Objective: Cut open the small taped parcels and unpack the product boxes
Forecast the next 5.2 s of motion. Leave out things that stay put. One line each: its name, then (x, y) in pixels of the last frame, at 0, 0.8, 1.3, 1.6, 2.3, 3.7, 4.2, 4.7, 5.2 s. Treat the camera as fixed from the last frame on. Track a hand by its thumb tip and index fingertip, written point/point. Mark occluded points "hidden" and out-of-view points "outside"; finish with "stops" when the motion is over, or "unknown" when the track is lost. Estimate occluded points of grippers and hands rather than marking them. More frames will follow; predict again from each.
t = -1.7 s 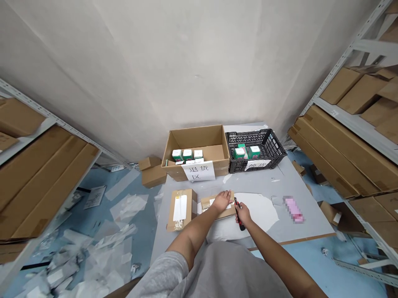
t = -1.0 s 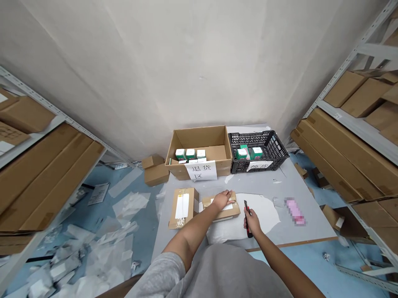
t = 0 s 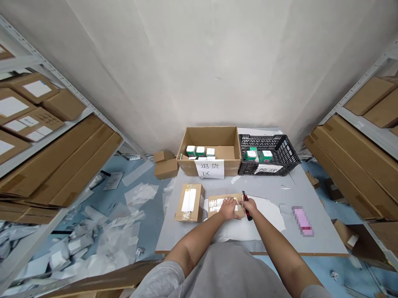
red and black utility knife: (249, 212) (252, 223) (252, 226) (251, 225) (246, 204) (243, 208) (242, 208) (244, 215) (243, 216)
left hand: (240, 219)/(237, 205) (240, 210)/(239, 205) (241, 210)/(239, 206) (241, 208)/(239, 206) (223, 221)/(221, 196) (225, 208)/(213, 195) (229, 209)/(231, 193) (233, 204)/(232, 193) (233, 204)/(234, 194)

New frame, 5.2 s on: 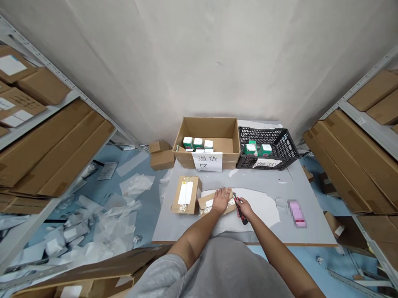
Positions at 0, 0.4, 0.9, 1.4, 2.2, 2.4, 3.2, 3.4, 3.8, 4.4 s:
red and black utility knife: (240, 209) (240, 210) (239, 209) (236, 211) (239, 199) (239, 199) (246, 212) (248, 217) (253, 221) (235, 191)
left hand: (230, 198)/(231, 188) (230, 198)/(231, 188) (230, 198)/(231, 188) (231, 196)/(230, 188) (232, 215)/(229, 200) (235, 213)/(229, 201) (232, 206)/(230, 201) (232, 206)/(230, 202) (231, 206)/(228, 201) (213, 217)/(213, 209)
right hand: (234, 198)/(236, 202) (234, 198)/(236, 202) (232, 198)/(234, 202) (232, 199)/(232, 202) (230, 196)/(235, 196) (230, 196)/(235, 196) (237, 204)/(239, 207) (238, 205)/(239, 209) (243, 209)/(245, 213) (228, 198)/(234, 193)

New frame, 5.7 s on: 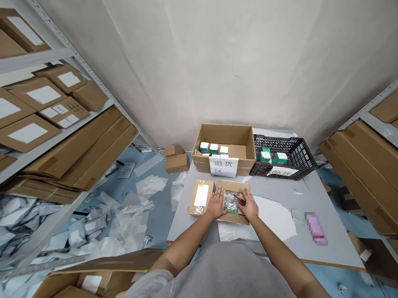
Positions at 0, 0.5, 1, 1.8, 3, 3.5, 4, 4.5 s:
red and black utility knife: (241, 200) (241, 201) (260, 207) (264, 216) (263, 226) hidden hidden hidden
clear bubble wrap: (231, 200) (231, 200) (231, 200) (231, 200) (231, 200) (231, 200) (231, 200) (239, 200)
left hand: (228, 210)/(223, 188) (224, 208)/(222, 188) (213, 199)/(209, 187) (210, 200)/(210, 189) (220, 214)/(218, 199) (216, 208)/(214, 193) (222, 207)/(222, 194) (227, 211)/(231, 200)
right hand: (239, 204)/(242, 190) (240, 206)/(241, 190) (255, 204)/(255, 200) (261, 210)/(263, 207) (240, 217)/(251, 199) (250, 211)/(250, 203) (252, 210)/(254, 199) (244, 219)/(248, 200)

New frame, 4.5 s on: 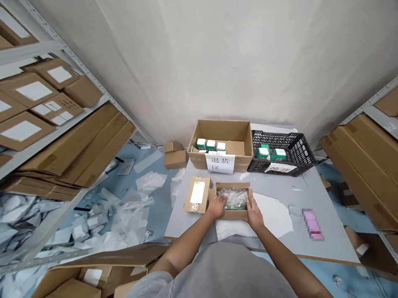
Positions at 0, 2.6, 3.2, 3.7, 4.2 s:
left hand: (224, 208)/(228, 197) (240, 196)/(241, 188) (245, 198)/(247, 193) (238, 196)/(238, 194) (228, 197)/(231, 195)
right hand: (241, 216)/(245, 196) (242, 187)/(235, 191) (246, 187)/(237, 187) (233, 192)/(232, 194) (241, 204)/(237, 199)

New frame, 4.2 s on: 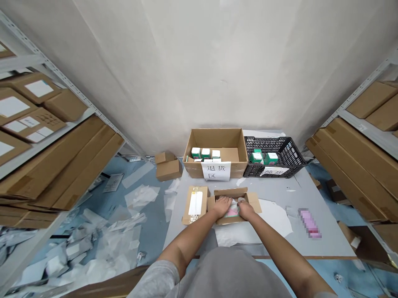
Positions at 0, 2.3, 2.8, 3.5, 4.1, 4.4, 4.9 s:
clear bubble wrap: (234, 204) (233, 207) (236, 206) (232, 216) stops
green and white product box: (231, 212) (231, 212) (231, 212) (225, 207) (225, 201) (226, 200) (247, 182)
left hand: (228, 204)/(230, 202) (232, 223)/(231, 207) (231, 223)/(232, 209) (230, 223)/(228, 206) (235, 217)/(235, 197) (239, 212)/(237, 194) (241, 196)/(237, 180)

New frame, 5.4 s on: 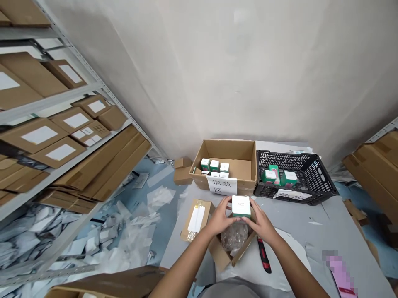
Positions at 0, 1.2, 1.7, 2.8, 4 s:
small taped cardboard parcel: (233, 237) (233, 237) (233, 237) (240, 246) (268, 247)
green and white product box: (241, 207) (236, 175) (236, 181) (235, 177) (235, 177)
left hand: (242, 218)/(238, 196) (235, 180)/(235, 172) (231, 185)/(232, 180) (222, 252)/(219, 242) (261, 226)/(259, 220)
right hand: (244, 216)/(246, 196) (241, 181)/(237, 174) (239, 187)/(237, 181) (258, 235)/(255, 233) (300, 263)/(299, 255)

